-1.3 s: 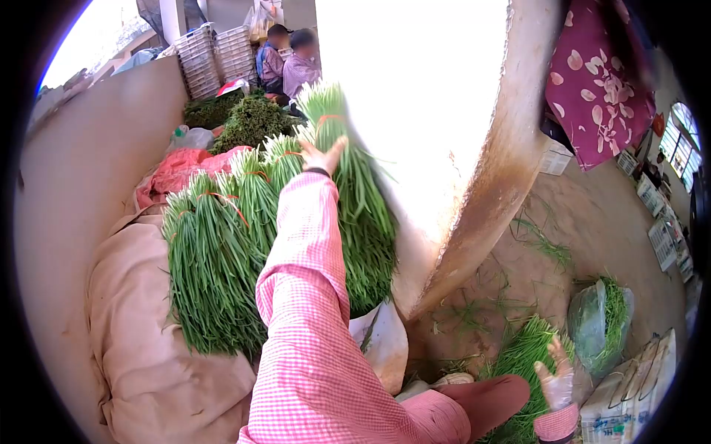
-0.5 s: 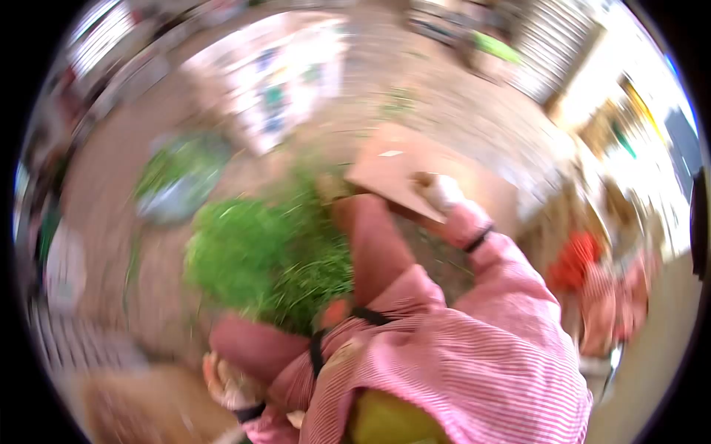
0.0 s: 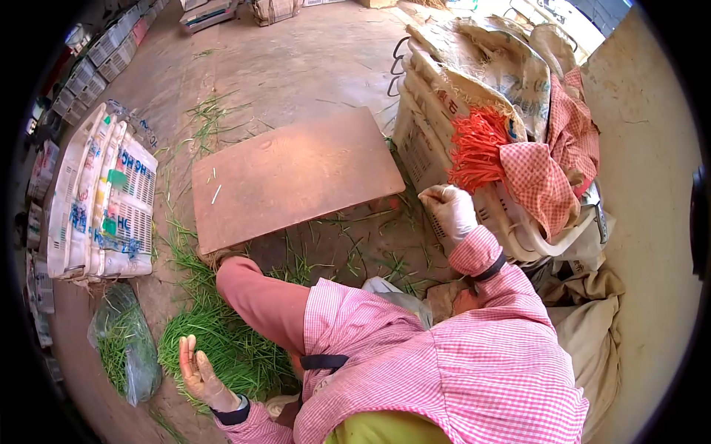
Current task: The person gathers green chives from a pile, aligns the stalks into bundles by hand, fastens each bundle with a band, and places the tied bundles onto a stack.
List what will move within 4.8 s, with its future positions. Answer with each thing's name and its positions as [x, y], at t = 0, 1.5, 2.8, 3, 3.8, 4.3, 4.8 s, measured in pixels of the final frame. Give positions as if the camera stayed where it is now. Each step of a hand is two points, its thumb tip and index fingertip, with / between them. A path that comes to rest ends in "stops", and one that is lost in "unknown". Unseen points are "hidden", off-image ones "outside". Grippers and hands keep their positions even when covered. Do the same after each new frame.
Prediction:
bunch of loose green chives: hidden [177, 351] [179, 347] [186, 353] [170, 329] [184, 314] [119, 328]
left hand: [198, 357]/[183, 343] [180, 418]/[179, 416] [188, 364]/[183, 364] [186, 366]/[184, 365] [158, 329]/[157, 325] [156, 334]/[163, 339] [125, 332]/[110, 337]
right hand: [423, 199]/[424, 195] [164, 271]/[166, 261] [160, 358]/[154, 343] [175, 366]/[163, 350] [151, 332]/[151, 319] [162, 317]/[164, 312] [121, 340]/[114, 329]

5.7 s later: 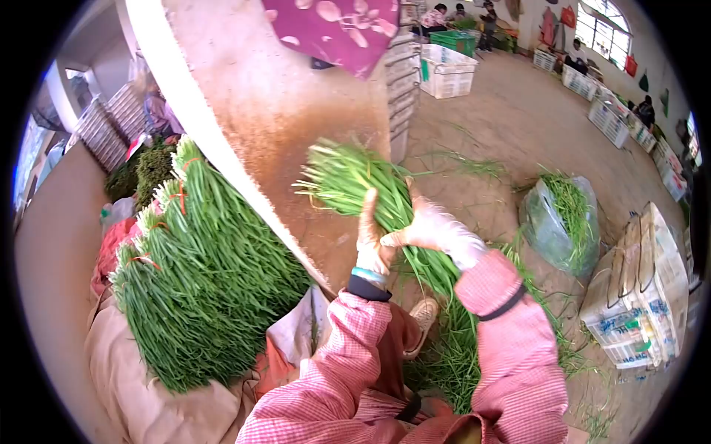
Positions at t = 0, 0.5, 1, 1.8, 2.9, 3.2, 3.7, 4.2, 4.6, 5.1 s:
bunch of loose green chives: [389, 202] [523, 315] [498, 353] [516, 353] [485, 356] [490, 370] [503, 384] [411, 366] [390, 378] [389, 381]
left hand: [380, 198]/[393, 187] [475, 381]/[485, 354] [469, 339]/[490, 325] [491, 323]/[544, 327] [463, 328]/[514, 333] [484, 334]/[530, 350] [490, 351]/[529, 362] [346, 387]/[371, 374] [348, 415]/[357, 393] [333, 420]/[345, 409]
right hand: [396, 247]/[420, 184] [531, 325]/[523, 312] [556, 378]/[550, 372] [551, 386]/[563, 374] [549, 395]/[551, 385] [524, 395]/[524, 387] [564, 389]/[567, 375] [546, 379]/[536, 376] [502, 398]/[503, 387] [530, 382]/[529, 375]

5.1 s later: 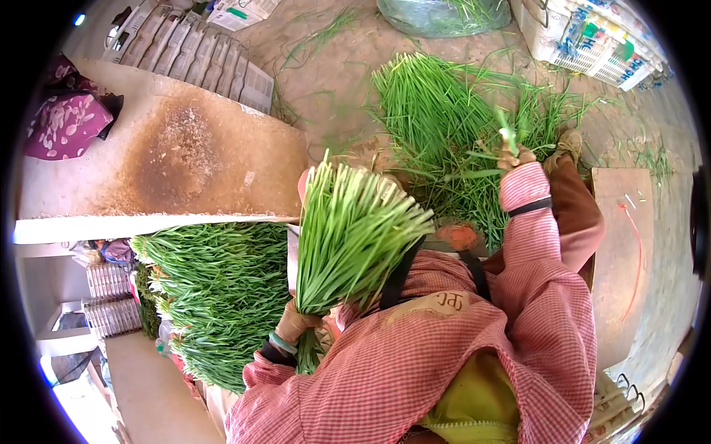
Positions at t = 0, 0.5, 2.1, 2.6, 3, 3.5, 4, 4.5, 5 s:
bunch of loose green chives: [342, 250] [341, 248] [360, 252] [321, 221] [308, 161] [329, 174] [319, 171] [342, 171] [350, 177]
left hand: [324, 321]/[324, 304] [344, 322]/[342, 297] [326, 303]/[322, 285] [260, 247]/[265, 211] [240, 174]/[257, 139] [273, 171]/[288, 124] [271, 194]/[278, 158] [280, 211]/[296, 183] [277, 232]/[298, 210]
right hand: [505, 144]/[500, 138] [382, 249]/[397, 230] [411, 181]/[406, 181] [429, 228]/[395, 226] [502, 176]/[510, 160] [433, 158]/[420, 166] [529, 201]/[526, 195] [431, 99]/[430, 73] [470, 168]/[471, 167]

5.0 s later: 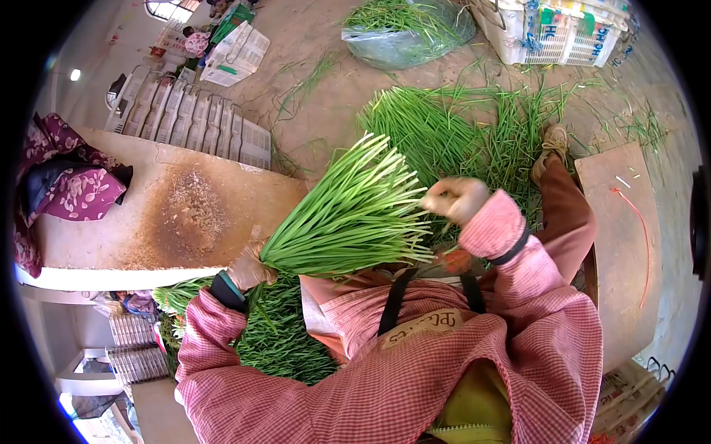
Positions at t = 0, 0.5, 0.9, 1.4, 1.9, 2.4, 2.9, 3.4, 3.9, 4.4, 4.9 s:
bunch of loose green chives: [331, 224] [331, 233] [329, 236] [333, 216] [331, 188] [335, 179] [308, 175] [372, 258] [403, 265] [397, 268] [396, 269]
left hand: [275, 277]/[290, 257] [279, 291]/[288, 275] [282, 298]/[291, 281] [278, 279]/[290, 257] [279, 249]/[289, 227] [285, 247]/[297, 229] [255, 237]/[269, 210] [335, 323]/[321, 276] [375, 315]/[396, 287] [374, 319]/[391, 294] [370, 317]/[385, 305]
right hand: [428, 199]/[435, 196] [446, 178]/[443, 181] [455, 168]/[450, 169] [466, 149]/[461, 150] [441, 164]/[438, 158] [396, 218]/[373, 217] [447, 232]/[453, 221] [373, 199]/[364, 204] [374, 200]/[343, 219] [458, 194]/[446, 197] [485, 208]/[482, 217]

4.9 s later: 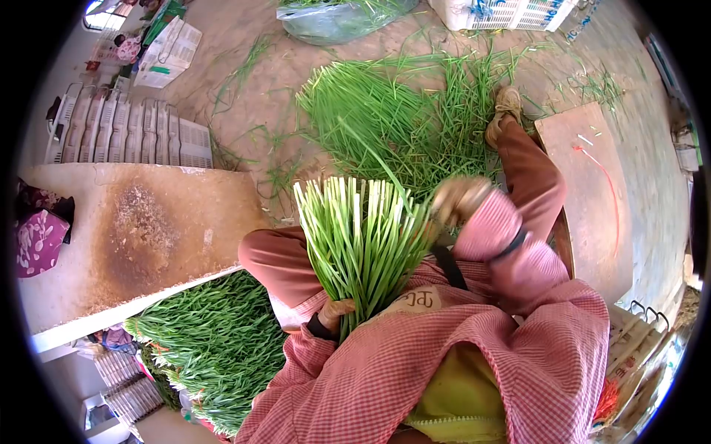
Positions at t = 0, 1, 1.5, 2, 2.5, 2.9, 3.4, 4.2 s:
bunch of loose green chives: [361, 253] [338, 265] [343, 264] [351, 262] [363, 262] [375, 260] [369, 254] [368, 259]
left hand: [344, 309]/[357, 292] [331, 298]/[349, 283] [325, 291]/[343, 274] [334, 305]/[349, 272] [334, 305]/[357, 291] [352, 309]/[364, 271] [382, 307]/[374, 275] [334, 284]/[362, 280]
right hand: [450, 178]/[447, 188] [351, 250]/[357, 229] [366, 248]/[370, 225] [379, 253]/[382, 238] [428, 157]/[419, 148] [447, 204]/[463, 175] [419, 184]/[418, 148] [411, 145]/[409, 147]

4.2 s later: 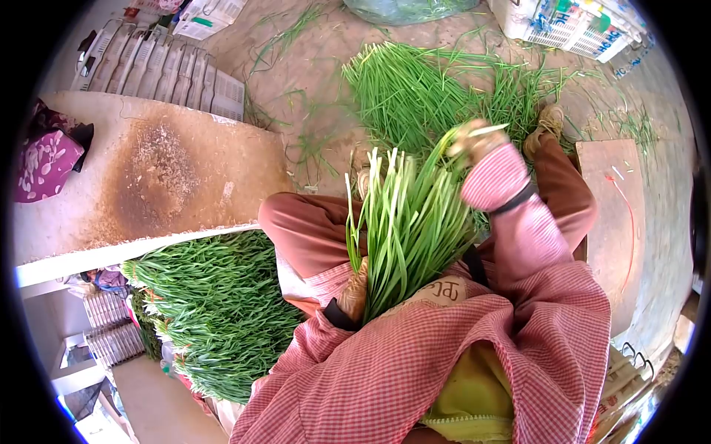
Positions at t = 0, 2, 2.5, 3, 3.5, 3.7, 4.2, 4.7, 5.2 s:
bunch of loose green chives: [400, 239] [399, 234] [413, 239] [423, 228] [426, 231] [420, 231] [412, 231] [410, 226] [399, 247]
left hand: [362, 257]/[388, 259] [388, 284]/[392, 255] [383, 294]/[373, 219] [411, 276]/[418, 252] [417, 276]/[421, 254] [416, 275]/[418, 253] [410, 273]/[415, 251] [416, 269]/[403, 229] [418, 231]/[433, 196]
right hand: [470, 132]/[467, 134] [462, 200]/[437, 210] [428, 165]/[384, 175] [528, 74]/[526, 93] [475, 151]/[471, 145] [492, 136]/[491, 131] [517, 126]/[525, 110] [409, 204]/[417, 154] [470, 208]/[419, 151]

